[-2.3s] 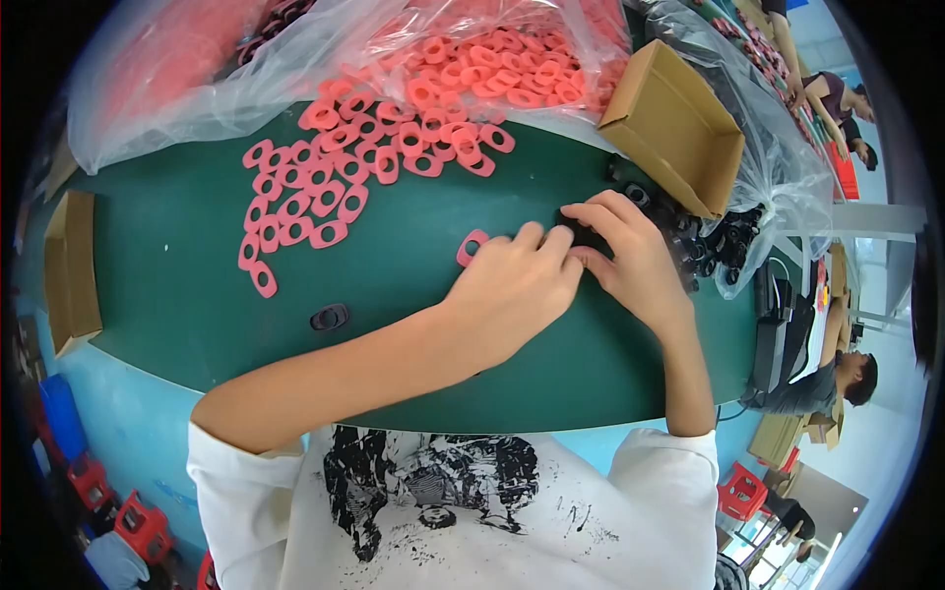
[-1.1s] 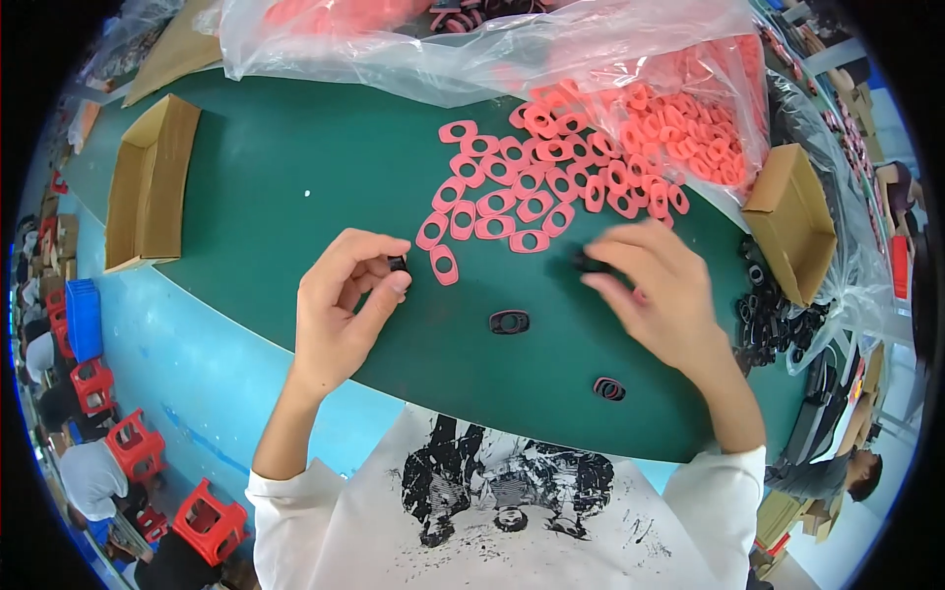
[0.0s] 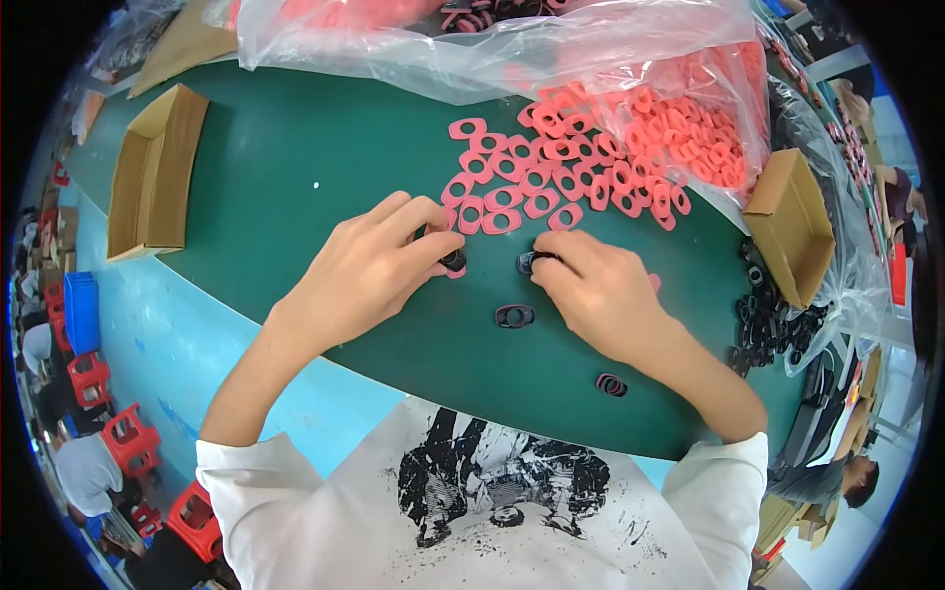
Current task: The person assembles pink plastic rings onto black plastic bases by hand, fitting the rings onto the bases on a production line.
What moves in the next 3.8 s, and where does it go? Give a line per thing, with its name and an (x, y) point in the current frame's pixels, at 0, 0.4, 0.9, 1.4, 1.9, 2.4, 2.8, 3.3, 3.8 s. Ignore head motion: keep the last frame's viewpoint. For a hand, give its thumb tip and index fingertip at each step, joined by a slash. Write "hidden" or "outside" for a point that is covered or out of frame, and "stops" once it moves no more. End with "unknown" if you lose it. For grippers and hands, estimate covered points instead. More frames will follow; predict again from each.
black plastic base: (450, 258) (461, 268) (419, 283) (418, 285) (427, 291) (436, 292) (438, 295) (435, 297) (437, 271)
pink oval ring: (455, 270) (446, 278) (436, 288) (436, 287) (439, 290) (440, 295) (441, 299) (442, 305) (441, 279)
black plastic base: hidden hidden (757, 284) (669, 283) (598, 262) (598, 251) (589, 282) (560, 219) (562, 222)
left hand: (433, 270)/(447, 244) (435, 278)/(452, 263) (402, 299)/(416, 274) (408, 300)/(413, 275) (421, 303)/(417, 282) (425, 309)/(425, 283) (418, 309)/(426, 285) (430, 313)/(442, 290) (413, 270)/(434, 287)
right hand: (547, 280)/(550, 272) (553, 286)/(552, 267) (750, 283)/(762, 270) (668, 288)/(665, 267) (614, 305)/(614, 276) (598, 268)/(600, 246) (598, 309)/(604, 290) (585, 229)/(571, 218) (583, 239)/(580, 233)

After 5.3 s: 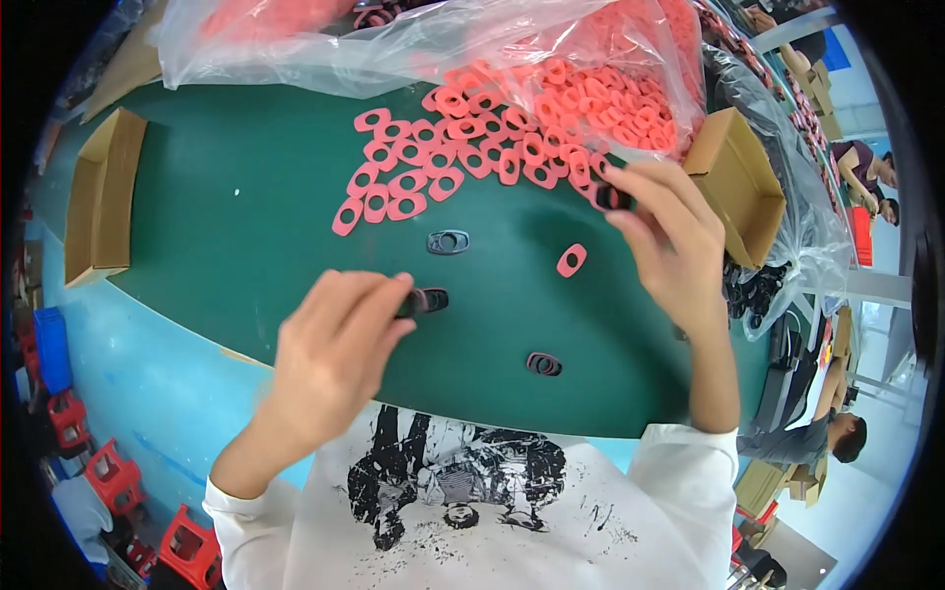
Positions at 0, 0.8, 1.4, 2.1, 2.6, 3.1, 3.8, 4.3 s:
black plastic base: (447, 240) (436, 245) (473, 95) outside hidden hidden hidden hidden
assembled black and pink piece: (543, 363) (543, 363) (530, 346) outside hidden hidden hidden hidden
clear bag of assembled pieces: (332, 37) (332, 37) (332, 37) (332, 37) outside outside outside outside
left hand: (396, 323)/(398, 281) (410, 324)/(436, 278) (520, 390)/(546, 365) outside (345, 17)/(360, 6) (356, 22)/(357, 17) outside (528, 103)/(534, 85)
right hand: (605, 219)/(598, 176) (461, 270)/(450, 253) (473, 136)/(476, 111) outside outside (456, 91)/(443, 78) (567, 24)/(549, 19) (615, 101)/(585, 101)

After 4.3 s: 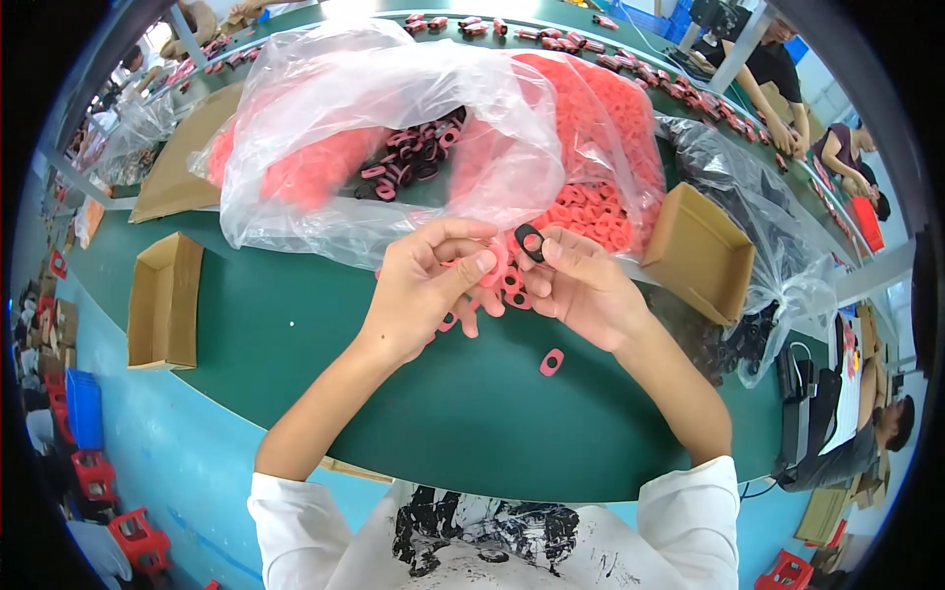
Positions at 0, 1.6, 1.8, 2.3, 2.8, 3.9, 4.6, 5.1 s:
left hand: (487, 258)/(495, 237) (483, 304)/(499, 276) (494, 307)/(495, 287) (516, 325)/(530, 316) (521, 335)/(522, 307) (470, 289)/(472, 277) (428, 327)/(438, 275) (552, 165)/(551, 159)
right hand: (547, 241)/(528, 244) (508, 307)/(505, 292) (521, 306)/(518, 285) (546, 313)/(534, 282) (540, 315)/(533, 301) (529, 327)/(536, 277) (597, 357)/(593, 313) (550, 108)/(585, 101)

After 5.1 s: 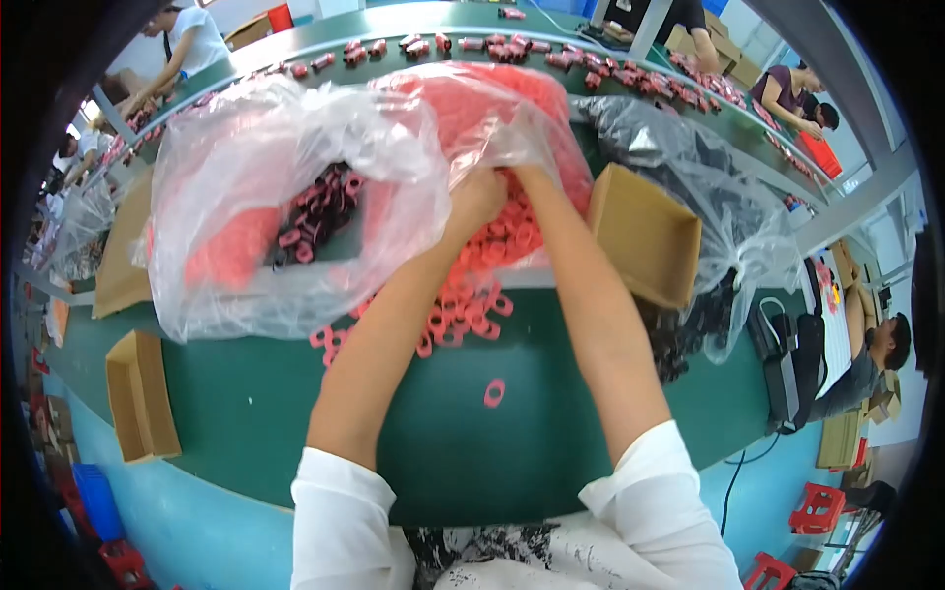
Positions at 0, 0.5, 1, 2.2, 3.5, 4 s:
bunch of pink rings: (502, 229) (501, 186) (474, 198) (490, 240) (490, 337) (473, 372)
left hand: (493, 179)/(492, 171) (433, 133)/(401, 115) (459, 163)/(459, 141) (470, 200)/(475, 180) (469, 358)/(477, 308) (446, 394)/(454, 356)
right hand: (484, 116)/(520, 100) (502, 111)/(520, 96) (457, 154)/(474, 131) (473, 218)/(493, 186) (510, 366)/(514, 327) (500, 397)/(500, 357)

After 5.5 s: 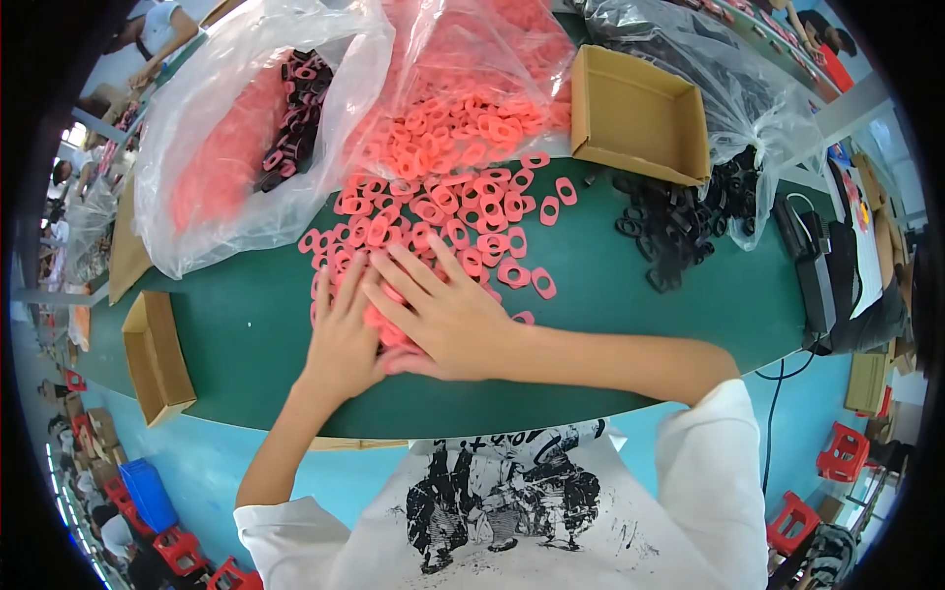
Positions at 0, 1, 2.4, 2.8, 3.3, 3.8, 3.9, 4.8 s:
bunch of pink rings: (406, 288) (421, 278) (434, 305) (419, 324) (445, 319) (456, 309) (460, 307) (460, 264)
left hand: (408, 348)/(389, 276) (372, 334)/(364, 285) (428, 351)/(410, 276) (417, 395)/(408, 325) (453, 376)/(445, 299) (452, 362)/(437, 280) (469, 354)/(451, 270) (538, 328)/(542, 297)
right hand: (389, 368)/(372, 282) (379, 352)/(353, 280) (489, 410)/(457, 330) (523, 394)/(501, 319) (513, 420)/(506, 335) (598, 326)/(595, 286) (577, 328)/(573, 300) (629, 333)/(628, 313)

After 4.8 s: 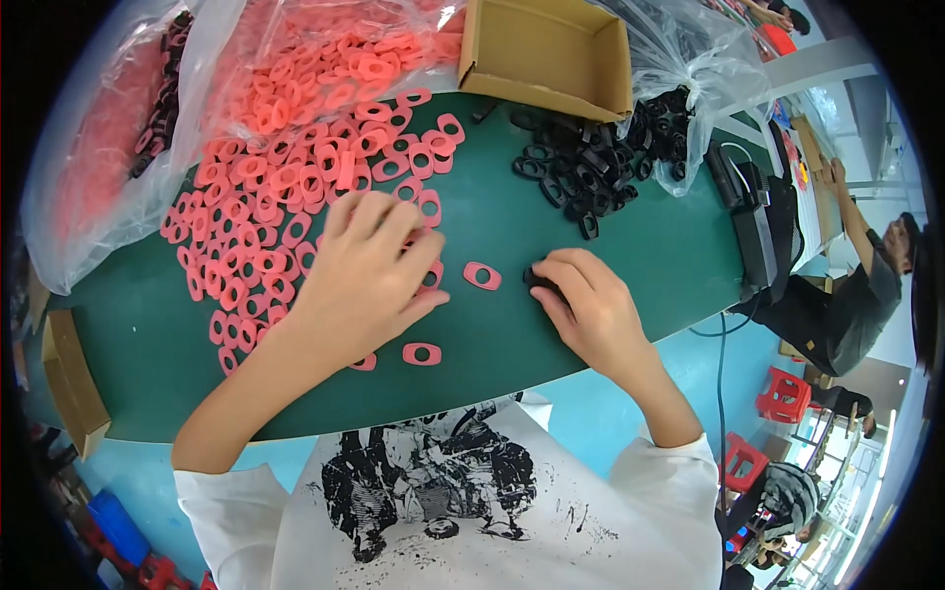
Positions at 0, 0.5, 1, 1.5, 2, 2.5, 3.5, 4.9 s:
black plastic base: (537, 276) (482, 275) (490, 285) (499, 287) (508, 279) stops
pink oval ring: (481, 276) (485, 278) (488, 279) (492, 281) (505, 269) (512, 285) stops
black plastic base: hidden hidden hidden hidden (442, 315) (442, 302) hidden (466, 298)
black plastic base: hidden hidden hidden hidden (522, 166) (522, 166) (522, 196) (424, 351)
left hand: (427, 295)/(426, 257) (422, 296)/(440, 272) (481, 259)/(495, 238) (536, 202)/(543, 192) (433, 320)/(434, 304) (421, 327)/(425, 312) (440, 315)/(450, 286) (442, 312)/(453, 286)
right hand: (540, 292)/(536, 269) (496, 291)/(496, 280) (490, 293)/(491, 290) (501, 304)/(508, 298) (505, 294)/(508, 264) (553, 241)/(562, 225) (517, 219)/(529, 176) (442, 370)/(432, 361)

